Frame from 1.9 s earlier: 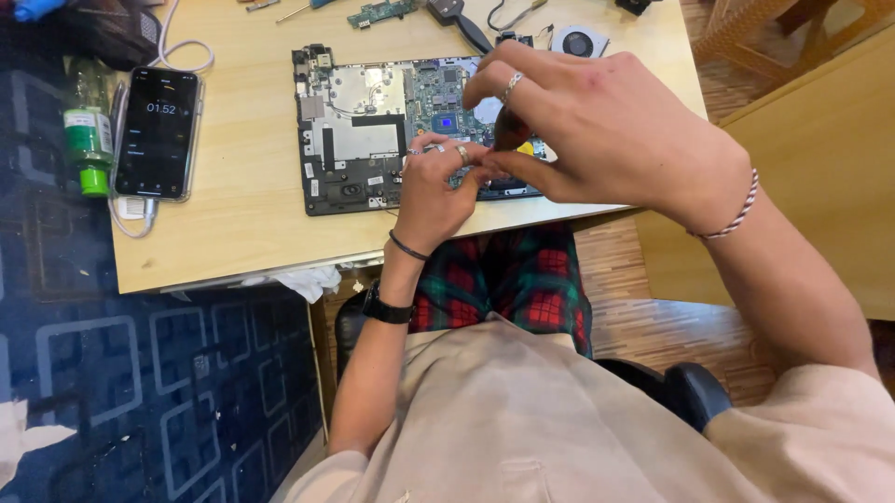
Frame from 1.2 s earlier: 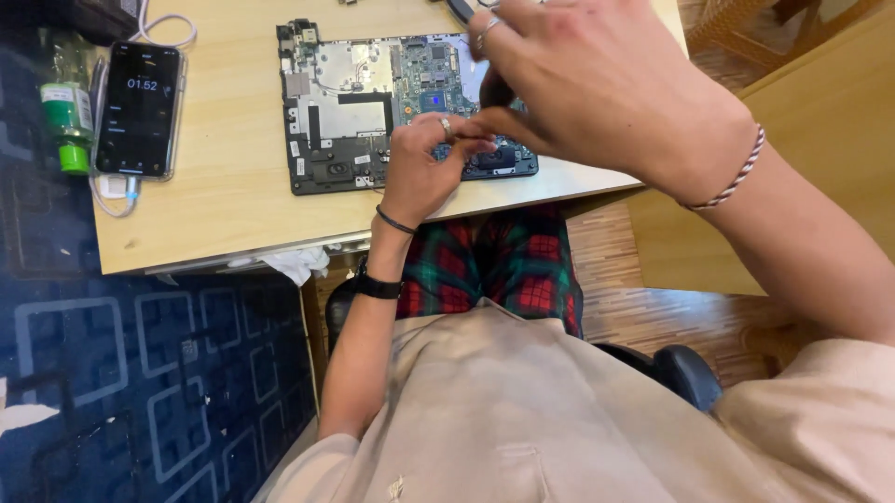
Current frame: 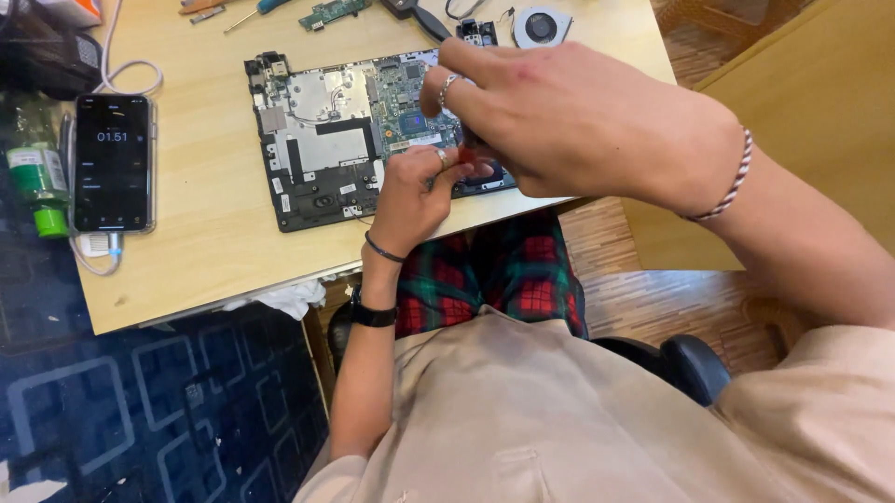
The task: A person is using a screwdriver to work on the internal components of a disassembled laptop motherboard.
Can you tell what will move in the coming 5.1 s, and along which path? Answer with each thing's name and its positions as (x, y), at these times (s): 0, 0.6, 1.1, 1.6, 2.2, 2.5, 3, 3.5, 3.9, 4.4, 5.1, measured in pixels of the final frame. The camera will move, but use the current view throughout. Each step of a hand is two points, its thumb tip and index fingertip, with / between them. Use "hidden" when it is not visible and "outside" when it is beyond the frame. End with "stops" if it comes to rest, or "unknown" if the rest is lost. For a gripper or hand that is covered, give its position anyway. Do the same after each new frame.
red and black screwdriver: (467, 149) (475, 120) (468, 142) (468, 151) (474, 142) (475, 151) (472, 139) (482, 132) (464, 143) (469, 150) (476, 141)
left hand: (470, 162)/(474, 178) (466, 163)/(463, 168) (464, 157)/(477, 165) (468, 162)/(480, 153) (454, 167)/(453, 182) (471, 160)/(466, 174) (471, 160)/(482, 170) (475, 164)/(487, 167) (468, 162)/(457, 176) (474, 164)/(472, 176) (472, 159)/(460, 181)
right hand: (487, 158)/(457, 108) (458, 146)/(499, 92) (484, 141)/(468, 85) (485, 141)/(460, 103) (463, 159)/(471, 107) (450, 134)/(464, 97) (486, 153)/(488, 105) (489, 151)/(493, 106) (473, 147)/(485, 104) (485, 160)/(475, 120) (505, 141)/(476, 102)

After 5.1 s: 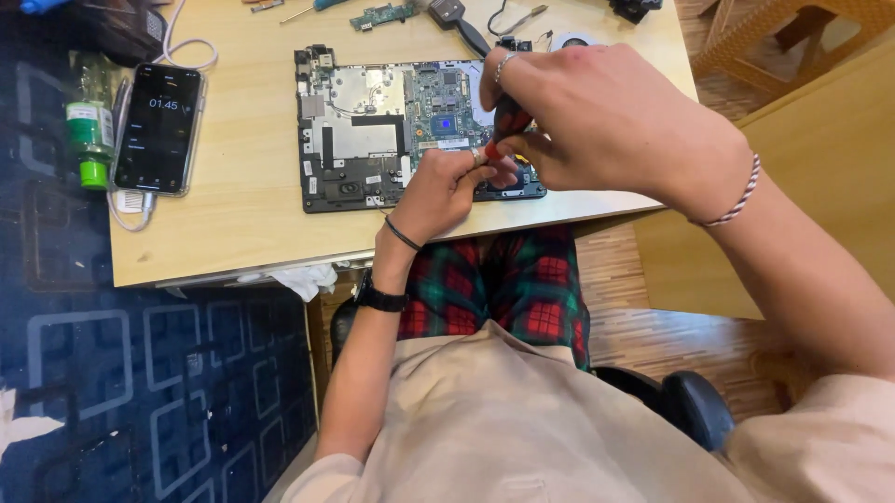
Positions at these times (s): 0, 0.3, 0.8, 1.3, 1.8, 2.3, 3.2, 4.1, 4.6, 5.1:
red and black screwdriver: (499, 142) (489, 143) (628, 179) (616, 242) (604, 227) (634, 239) (655, 260) (594, 181) (611, 190) (618, 199)
left hand: (493, 165)/(478, 184) (488, 165)/(462, 189) (467, 191)/(458, 156) (509, 206)/(506, 189) (488, 175)/(497, 174) (491, 184)/(503, 186) (491, 199)/(498, 201) (421, 172)/(425, 173) (430, 179)/(433, 180) (449, 187)/(446, 185)
right hand: (527, 145)/(504, 105) (512, 153)/(491, 116) (663, 198)/(711, 183) (654, 272)/(684, 260) (643, 253)/(668, 245) (680, 263)/(705, 253) (708, 293)/(758, 288) (663, 191)/(707, 174) (687, 200)/(724, 186) (690, 210)/(733, 194)

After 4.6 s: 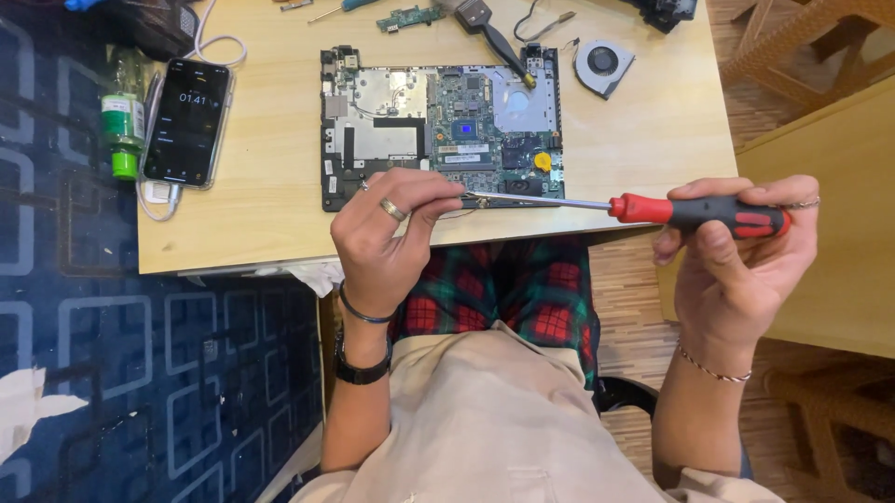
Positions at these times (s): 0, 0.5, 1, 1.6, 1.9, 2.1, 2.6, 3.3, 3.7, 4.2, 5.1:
red and black screwdriver: (635, 208) (642, 218) (641, 218) (637, 208) (634, 206) (634, 181) (518, 156) (503, 154) (500, 152) (509, 153) (531, 146)
left hand: (454, 189)/(457, 190) (472, 198)/(470, 196) (477, 202)/(475, 195) (470, 188)/(471, 187) (472, 195)/(467, 176) (450, 188)/(430, 142) (439, 198)/(451, 186) (433, 194)/(450, 188) (453, 199)/(449, 185) (457, 190)/(455, 189) (448, 178)/(448, 183)
right hand: (714, 224)/(753, 211) (716, 234)/(762, 220) (716, 232)/(760, 218) (710, 221)/(752, 208) (705, 218)/(752, 206) (688, 183)/(750, 170) (535, 144)/(567, 119) (518, 149)/(539, 122) (518, 147)/(543, 124) (528, 154)/(557, 131) (561, 149)/(609, 116)

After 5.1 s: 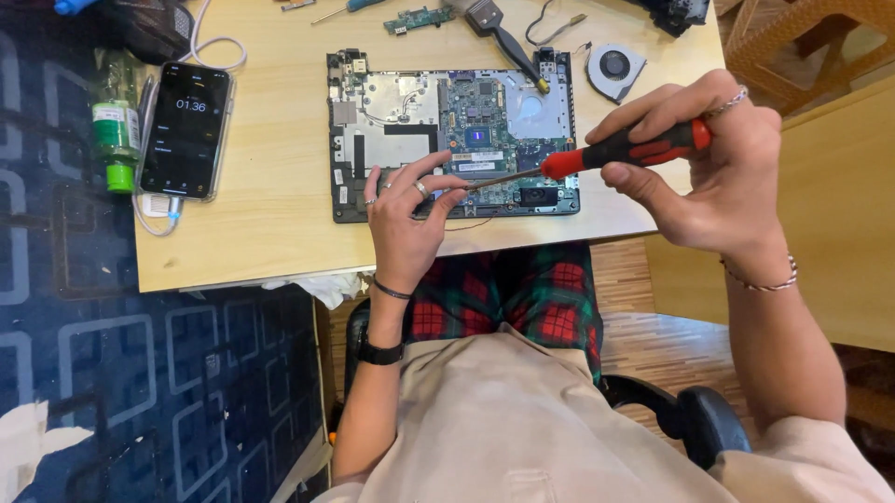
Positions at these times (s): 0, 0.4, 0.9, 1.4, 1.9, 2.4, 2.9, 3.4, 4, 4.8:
red and black screwdriver: (566, 163) (577, 164) (579, 157) (594, 143) (539, 169) (528, 172) (523, 171) (506, 169) (488, 167) (487, 164)
left hand: (465, 188)/(464, 193) (460, 189)/(460, 191) (448, 188)/(448, 187) (454, 191)/(449, 164) (455, 201)/(461, 184) (454, 201)/(459, 184) (454, 201)/(459, 184) (464, 187)/(465, 175) (488, 176)/(493, 174) (487, 179)/(505, 180)
right hand: (598, 167)/(650, 135) (617, 169)/(676, 129) (637, 155)/(685, 124) (646, 139)/(702, 108) (558, 170)/(585, 143) (547, 170)/(573, 150) (541, 173)/(564, 150) (509, 177)/(529, 137) (487, 159)/(492, 111) unknown

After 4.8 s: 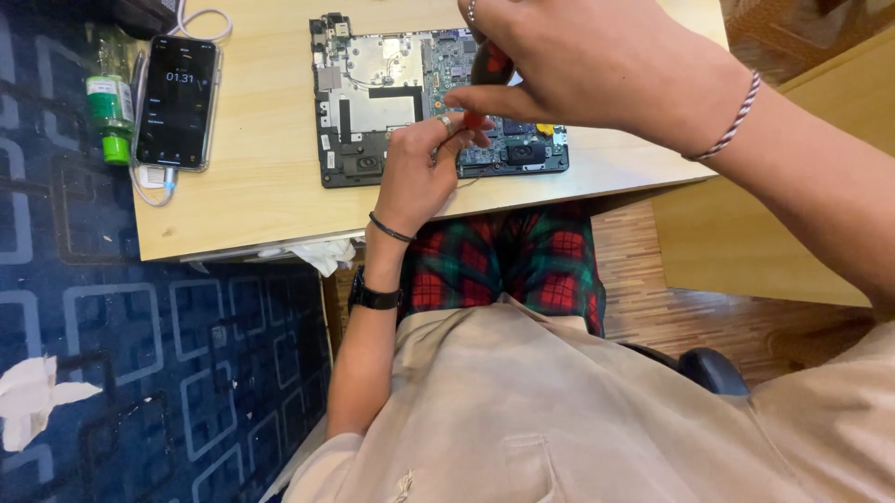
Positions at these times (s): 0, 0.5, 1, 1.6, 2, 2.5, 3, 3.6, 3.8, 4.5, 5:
red and black screwdriver: (462, 103) (461, 100) (458, 111) (457, 114) (464, 115) (464, 120) (468, 107) (465, 112) (463, 115) (466, 113) (452, 118)
left hand: (469, 127)/(488, 127) (466, 132)/(469, 131) (462, 133)/(475, 133) (460, 133)/(468, 128) (470, 141)/(463, 103) (458, 136)/(453, 96) (468, 142)/(452, 92) (473, 142)/(475, 137) (470, 132)/(485, 124) (471, 137)/(484, 127) (458, 143)/(472, 145)

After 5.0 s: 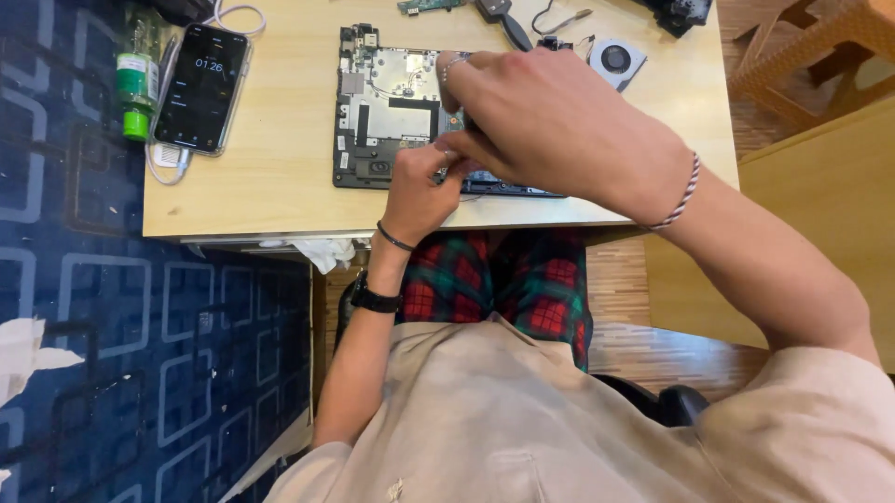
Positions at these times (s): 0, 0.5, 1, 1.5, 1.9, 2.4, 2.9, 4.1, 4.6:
red and black screwdriver: (468, 137) (482, 140) (490, 140) (490, 133) (476, 124) (486, 124) (476, 138) (498, 132) (477, 140)
left hand: (469, 163)/(482, 166) (482, 157)/(502, 157) (494, 164)/(503, 154) (493, 158)/(504, 156) (480, 157)/(486, 149) (482, 160)/(492, 154) (479, 155)/(494, 159) (495, 153)/(509, 153) (462, 163)/(454, 174)
right hand: (459, 138)/(467, 103) (500, 129)/(496, 105) (517, 138)/(522, 99) (497, 134)/(534, 90) (487, 142)/(500, 96) (472, 133)/(517, 82) (501, 147)/(483, 117) (488, 118)/(547, 89) (470, 127)/(497, 90)

